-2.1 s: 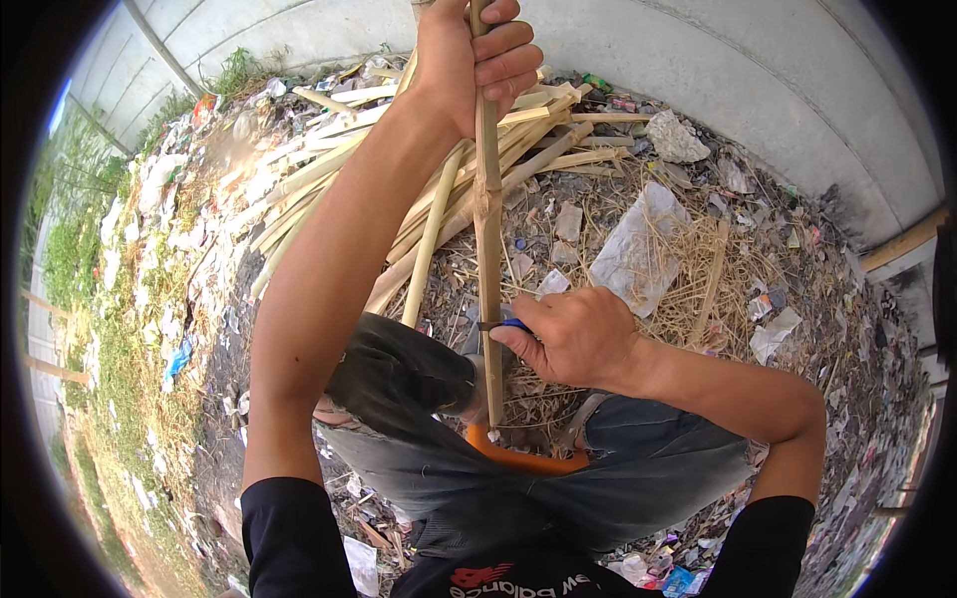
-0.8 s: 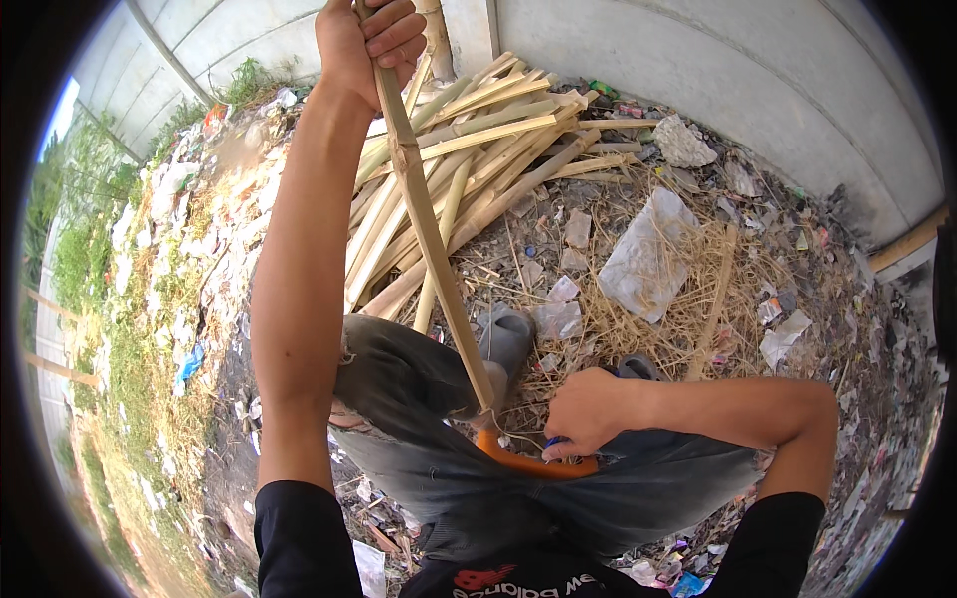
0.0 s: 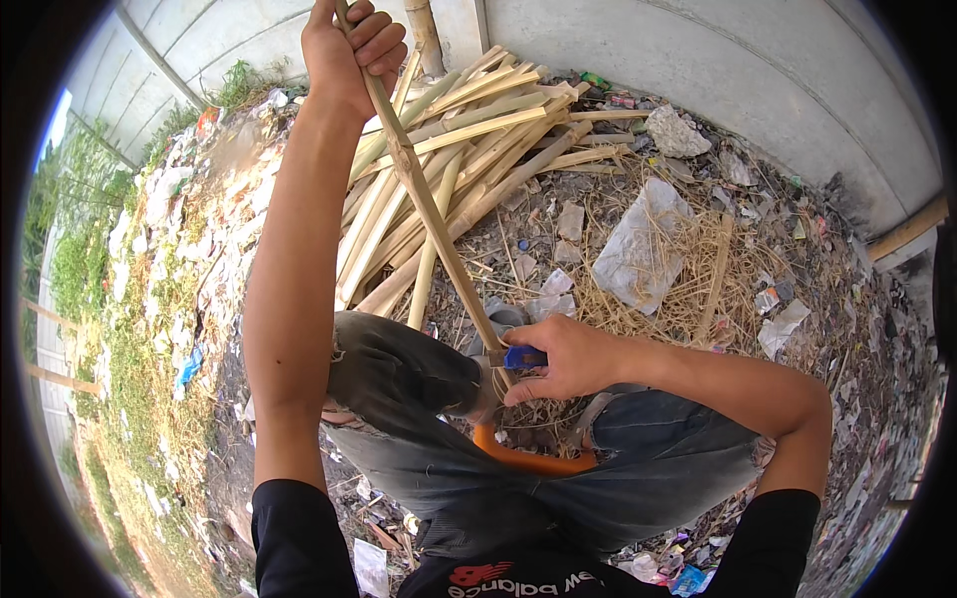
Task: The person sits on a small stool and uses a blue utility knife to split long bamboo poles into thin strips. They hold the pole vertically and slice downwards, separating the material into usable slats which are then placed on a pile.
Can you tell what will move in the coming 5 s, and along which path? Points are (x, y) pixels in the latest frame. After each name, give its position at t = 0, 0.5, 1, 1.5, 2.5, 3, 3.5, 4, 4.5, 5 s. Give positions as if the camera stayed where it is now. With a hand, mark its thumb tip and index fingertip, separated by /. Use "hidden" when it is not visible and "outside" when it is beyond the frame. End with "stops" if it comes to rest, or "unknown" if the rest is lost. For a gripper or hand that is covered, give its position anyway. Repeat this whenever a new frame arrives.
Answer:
long bamboo strip: (404, 158) (400, 161) (385, 158) (351, 158) (402, 164) (368, 157) (419, 170) (419, 167) (367, 139) (360, 150)
blue utility knife: (522, 357) (537, 318) (516, 416) (569, 278) (516, 308) (522, 318) (502, 324) (500, 336) (530, 479) (526, 333)
left hand: outside/(351, 20) (331, 6)/(353, 30) outside/(343, 21) (269, 32)/(290, 51) (342, 12)/(360, 37) (313, 22)/(322, 45) (373, 7)/(382, 42) (375, 3)/(382, 39) (316, 7)/(331, 30) (308, 27)/(322, 48)
right hand: (510, 403)/(511, 362) (520, 348)/(535, 319) (510, 440)/(542, 410) (546, 329)/(547, 296) (501, 323)/(529, 309) (506, 333)/(537, 324) (488, 336)/(528, 322) (485, 349)/(523, 337) (521, 475)/(548, 447) (512, 368)/(520, 348)

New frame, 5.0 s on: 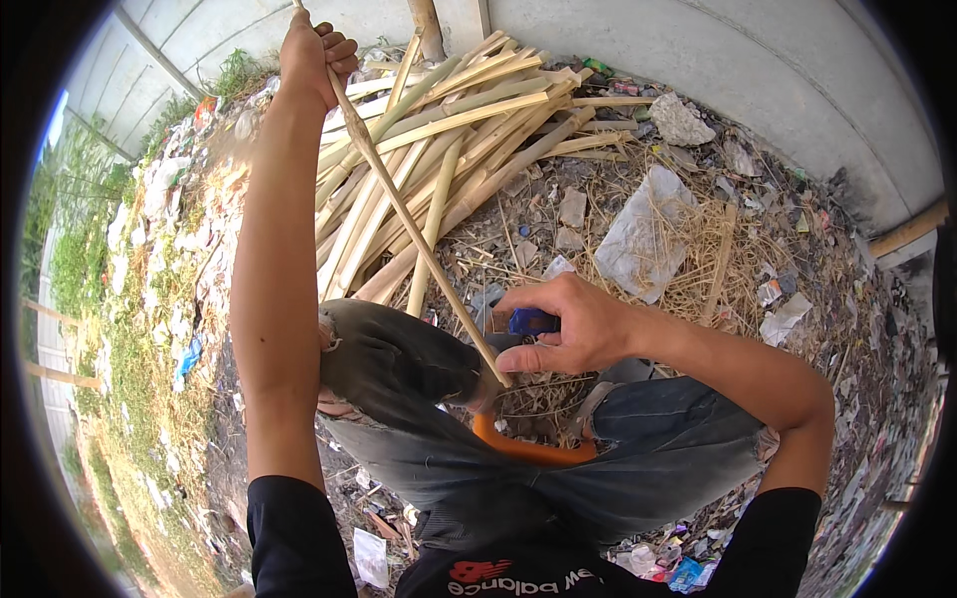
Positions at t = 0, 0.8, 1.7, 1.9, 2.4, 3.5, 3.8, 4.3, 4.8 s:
long bamboo strip: (359, 135) (465, 142) (502, 137) (519, 186) (507, 121) (537, 82) (553, 81) (571, 88) (579, 92)
blue utility knife: (528, 321) (540, 277) (573, 255) (592, 227) (623, 201) hidden hidden hidden hidden
long steel machete: hidden hidden hidden hidden hidden (739, 462) (739, 462) (783, 431) (831, 390)
left hand: (305, 11)/(320, 32) (413, 6)/(436, 20) outside/(472, 21) (504, 19)/(520, 45) (403, 4)/(442, 34) (575, 113)/(562, 117) (586, 102)/(573, 105) (592, 104)/(574, 107) (595, 108)/(584, 103)
right hand: (514, 358)/(522, 336) (516, 294)/(543, 285) (555, 270)/(568, 263) (570, 235)/(591, 242) (579, 223)/(594, 189) (683, 399)/(687, 393) (668, 466)/(682, 469) (701, 473)/(707, 474) (811, 438)/(820, 433)

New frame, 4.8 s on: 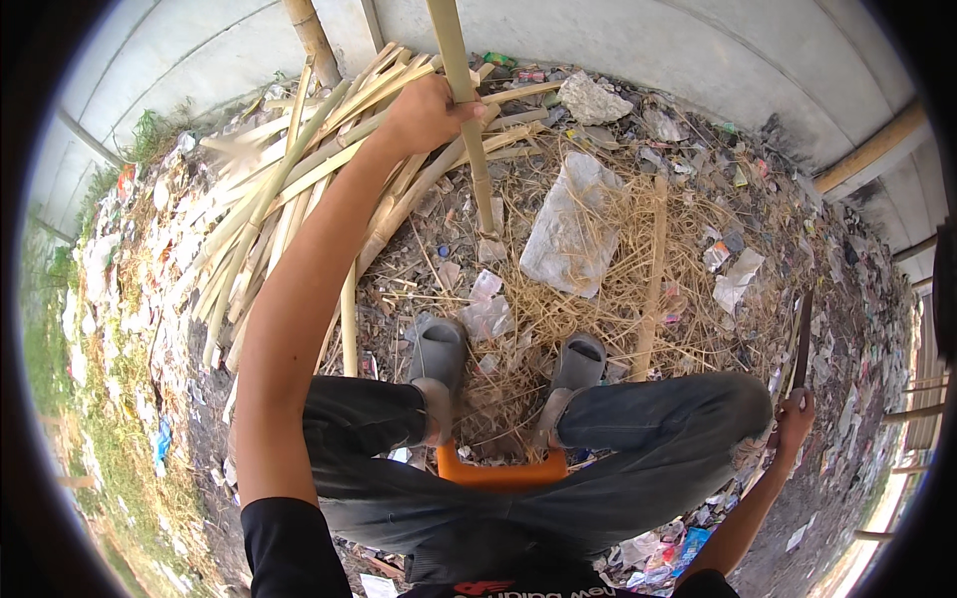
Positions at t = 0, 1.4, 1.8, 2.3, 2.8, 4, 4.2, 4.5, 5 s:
long bamboo strip: (465, 99) (437, 98) (446, 99) (413, 100) (433, 97) (424, 99) (433, 104) (424, 113) (439, 88)
long steel machete: (803, 347) (530, 209) (509, 205) (568, 190) (538, 195) (527, 254) (574, 194) (506, 243) (573, 205)
left hand: (485, 113)/(474, 109) (454, 114)/(445, 113) (463, 116)/(451, 115) (435, 108)/(429, 115) (452, 108)/(439, 115) (451, 114)/(445, 119) (456, 123)/(458, 130) (452, 147)/(455, 146) (458, 98)/(458, 102)
right hand: (792, 397)/(800, 389) (513, 294)/(530, 260) (493, 305)/(510, 275) (532, 292)/(549, 257) (504, 304)/(518, 273) (518, 304)/(519, 294) (544, 290)/(551, 259) (511, 301)/(513, 292) (564, 288)/(561, 266)

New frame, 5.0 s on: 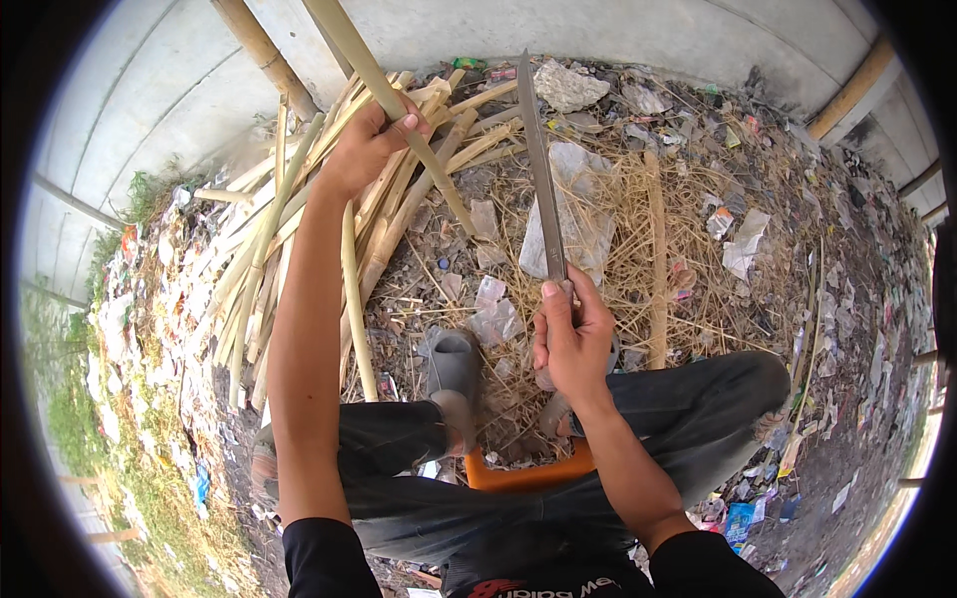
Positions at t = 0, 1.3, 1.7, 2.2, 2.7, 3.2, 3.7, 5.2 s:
long bamboo strip: (396, 109) (371, 119) (334, 110) (351, 108) (356, 106) (402, 95) (388, 95) (374, 101)
long steel machete: (546, 202) (492, 251) (489, 237) (515, 220) (488, 238) (486, 241) (480, 261) (479, 261)
left hand: (416, 116)/(418, 119) (311, 83)/(371, 112) (343, 75)/(353, 125) (356, 68)/(376, 114) (351, 66)/(386, 110) (400, 46)/(419, 103) (381, 47)/(410, 100) (368, 63)/(398, 110)
right hand: (550, 287)/(546, 265) (503, 314)/(504, 302) (508, 314)/(508, 298) (524, 293)/(522, 277) (504, 309)/(504, 291) (502, 317)/(506, 296) (498, 318)/(504, 297) (488, 323)/(495, 306)

